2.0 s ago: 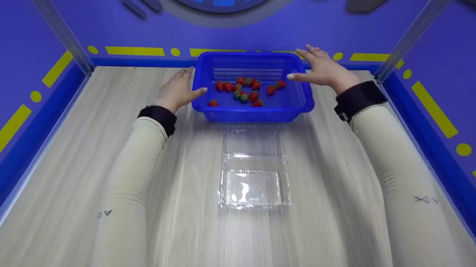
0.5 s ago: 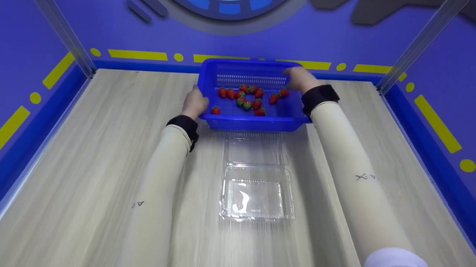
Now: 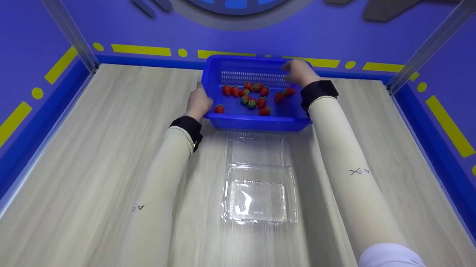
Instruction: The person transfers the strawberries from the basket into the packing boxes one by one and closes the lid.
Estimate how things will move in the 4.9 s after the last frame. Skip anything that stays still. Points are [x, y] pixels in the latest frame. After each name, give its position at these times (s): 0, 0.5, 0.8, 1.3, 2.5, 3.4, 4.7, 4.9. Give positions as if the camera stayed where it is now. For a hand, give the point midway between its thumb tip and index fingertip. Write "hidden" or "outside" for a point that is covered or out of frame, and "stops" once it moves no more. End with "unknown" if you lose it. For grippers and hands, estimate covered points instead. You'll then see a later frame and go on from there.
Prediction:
red strawberry: [289, 92] [289, 92] hidden hidden hidden [285, 72] [269, 199] [268, 200]
left hand: [205, 92] [206, 93] [206, 94] [205, 93] [204, 93] [211, 98] [231, 191] [230, 191]
right hand: [287, 77] [291, 86] [292, 94] [290, 99] [293, 96] [284, 79] [266, 204] [267, 206]

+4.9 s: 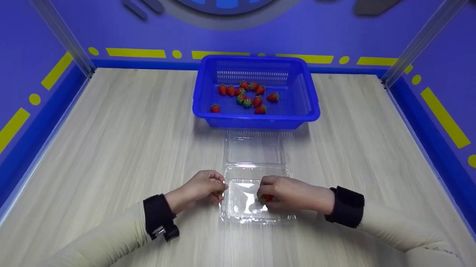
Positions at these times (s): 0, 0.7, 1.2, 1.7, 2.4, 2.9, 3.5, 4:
left hand: [229, 189] [230, 187] [230, 187] [230, 185] [196, 117] [192, 86] [202, 95] [205, 97]
right hand: [265, 203] [266, 202] [267, 201] [266, 203] [276, 156] [283, 83] [271, 69] [274, 78]

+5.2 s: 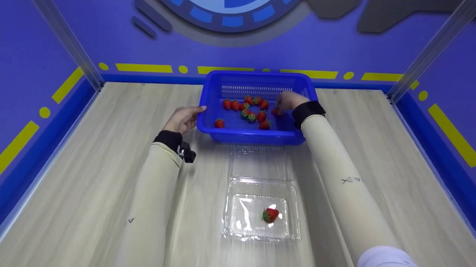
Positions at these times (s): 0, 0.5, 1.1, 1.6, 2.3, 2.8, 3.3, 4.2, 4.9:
red strawberry: [277, 112] [274, 112] [274, 113] [279, 107] [288, 97] [280, 176] [283, 202] [274, 210] [269, 213]
left hand: [209, 111] [209, 112] [209, 112] [209, 112] [209, 112] [204, 115] [219, 162] [231, 204] [228, 209]
right hand: [281, 115] [278, 117] [278, 117] [279, 109] [287, 104] [281, 182] [284, 208] [278, 213] [273, 215]

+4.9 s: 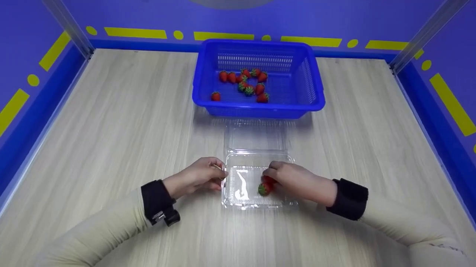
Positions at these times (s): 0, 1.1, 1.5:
left hand: [229, 177] [203, 86] [194, 64]
right hand: [272, 182] [276, 119] [274, 48]

